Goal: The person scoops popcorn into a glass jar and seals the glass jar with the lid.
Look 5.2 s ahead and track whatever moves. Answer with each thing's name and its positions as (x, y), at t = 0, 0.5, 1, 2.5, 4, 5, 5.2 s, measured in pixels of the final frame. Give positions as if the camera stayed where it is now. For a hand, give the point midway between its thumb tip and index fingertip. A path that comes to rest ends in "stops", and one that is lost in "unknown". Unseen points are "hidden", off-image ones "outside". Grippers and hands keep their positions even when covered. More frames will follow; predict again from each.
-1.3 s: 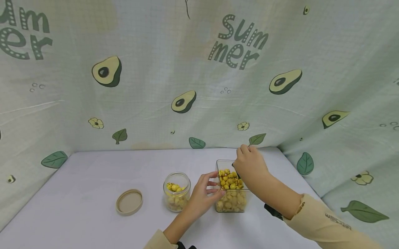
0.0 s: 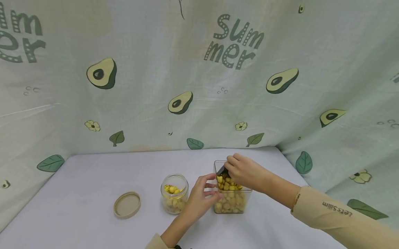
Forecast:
black plastic scoop: (223, 172) (231, 173) (231, 173) (234, 182) (238, 184) stops
right hand: (238, 170) (243, 166) (239, 166) (245, 184) (252, 188) (256, 190) (259, 190)

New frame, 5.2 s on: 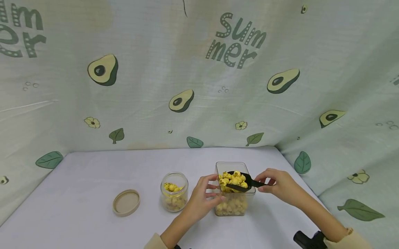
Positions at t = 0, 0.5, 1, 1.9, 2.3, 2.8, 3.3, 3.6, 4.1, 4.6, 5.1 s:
black plastic scoop: (241, 182) (244, 182) (245, 180) (246, 175) (242, 173) (235, 170) (220, 169) (208, 171) (200, 172) stops
left hand: (223, 188) (223, 188) (223, 189) (201, 182) (173, 182) (164, 189) stops
right hand: (259, 189) (260, 190) (262, 188) (265, 184) (261, 181) (251, 179) (237, 175) (226, 175) (215, 174) stops

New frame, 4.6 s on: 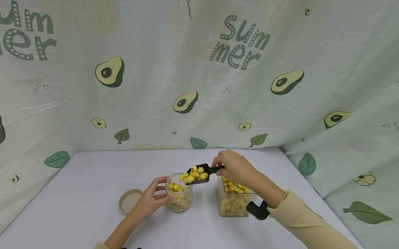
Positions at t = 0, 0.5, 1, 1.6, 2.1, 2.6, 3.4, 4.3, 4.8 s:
black plastic scoop: (201, 174) (203, 173) (203, 172) (205, 170) (220, 165) (235, 166) (250, 168) (247, 174) (246, 179)
right hand: (216, 174) (217, 174) (217, 173) (220, 171) (237, 169) (254, 171) (270, 174) (264, 170) (245, 174)

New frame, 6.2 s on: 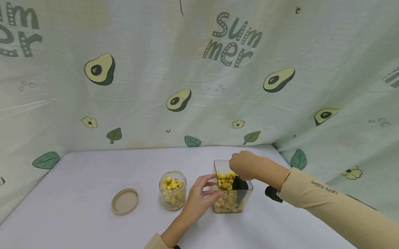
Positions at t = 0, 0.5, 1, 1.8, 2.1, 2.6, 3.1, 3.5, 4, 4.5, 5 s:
black plastic scoop: (240, 186) (239, 184) (234, 187) (232, 187) (232, 188) (234, 185) (234, 184) stops

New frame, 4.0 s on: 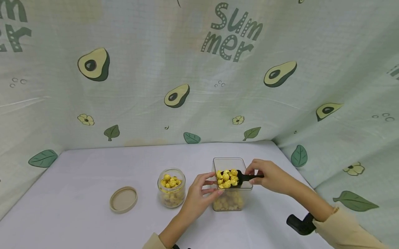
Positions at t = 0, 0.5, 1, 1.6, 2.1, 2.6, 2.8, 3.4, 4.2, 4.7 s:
black plastic scoop: (235, 179) (236, 179) (235, 180) (237, 179) (239, 175) (240, 172) (240, 172) (241, 172) (237, 170) (226, 169)
left hand: (221, 184) (221, 184) (221, 184) (221, 184) (221, 184) (220, 184) (218, 185) (191, 181) (158, 183) (161, 184)
right hand: (249, 182) (251, 182) (249, 182) (252, 182) (255, 179) (257, 177) (257, 177) (258, 176) (255, 175) (243, 172)

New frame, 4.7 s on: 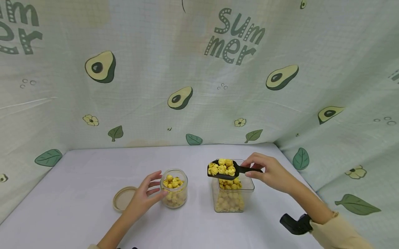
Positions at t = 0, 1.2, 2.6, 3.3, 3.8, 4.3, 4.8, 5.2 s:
black plastic scoop: (228, 169) (199, 170) (194, 166) (185, 172) (189, 166) (185, 170) (189, 169) (183, 162)
right hand: (245, 173) (214, 171) (206, 165) (199, 171) (202, 168) (197, 170) (202, 168) (197, 165)

